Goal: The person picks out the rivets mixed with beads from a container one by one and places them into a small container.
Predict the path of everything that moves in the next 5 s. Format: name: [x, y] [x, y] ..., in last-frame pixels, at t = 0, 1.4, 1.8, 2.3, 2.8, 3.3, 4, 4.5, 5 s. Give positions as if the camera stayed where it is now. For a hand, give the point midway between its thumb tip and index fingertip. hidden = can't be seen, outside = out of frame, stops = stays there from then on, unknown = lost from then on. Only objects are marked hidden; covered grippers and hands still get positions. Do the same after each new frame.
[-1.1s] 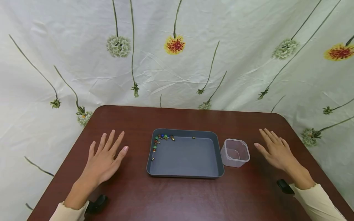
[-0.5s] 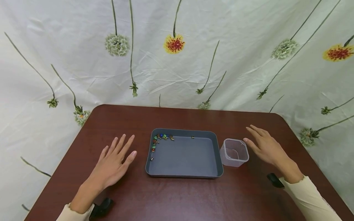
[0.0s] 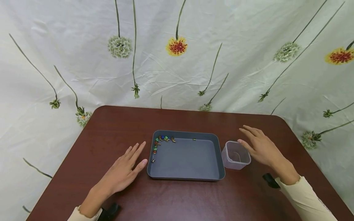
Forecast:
left hand: [139, 151] [147, 162] unknown
right hand: [232, 135] [200, 137] [191, 137] [187, 138] [186, 140] [186, 140] [186, 140] [186, 137] [195, 131]

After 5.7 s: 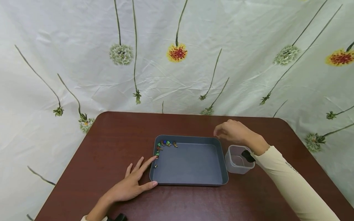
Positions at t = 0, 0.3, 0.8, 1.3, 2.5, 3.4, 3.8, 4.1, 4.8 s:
right hand: [209, 137] [217, 138] [225, 142] [228, 147] [224, 149] [210, 146] [201, 144] [194, 144] [185, 142]

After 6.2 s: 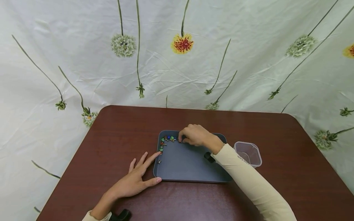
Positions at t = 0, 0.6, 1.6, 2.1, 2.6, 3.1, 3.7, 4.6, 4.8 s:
right hand: [174, 141] [174, 142] [174, 142] [175, 141] [179, 139] [184, 132] [202, 135] [230, 144] [231, 144]

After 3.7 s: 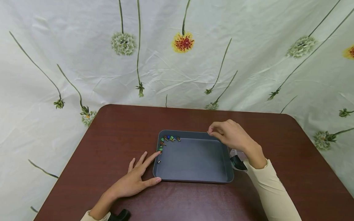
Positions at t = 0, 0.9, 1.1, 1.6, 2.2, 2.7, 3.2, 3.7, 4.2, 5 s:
small metal rivet: hidden hidden hidden hidden [242, 141] [243, 142] [243, 142] [238, 152] stops
right hand: [202, 135] [230, 144] [231, 144] [234, 144] [238, 144] [239, 144] [239, 145] [238, 144] [231, 145] [215, 144]

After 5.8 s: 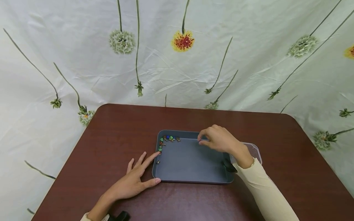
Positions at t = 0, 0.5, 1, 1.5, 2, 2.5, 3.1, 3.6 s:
right hand: [192, 142] [176, 140] [170, 140] [172, 140] [173, 141] [173, 141] [175, 140] [179, 140]

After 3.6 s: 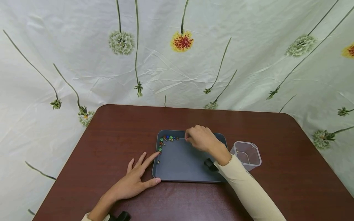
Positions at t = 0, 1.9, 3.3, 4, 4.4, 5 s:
right hand: [179, 140] [224, 141] [233, 147] [232, 146] [225, 145] [212, 146]

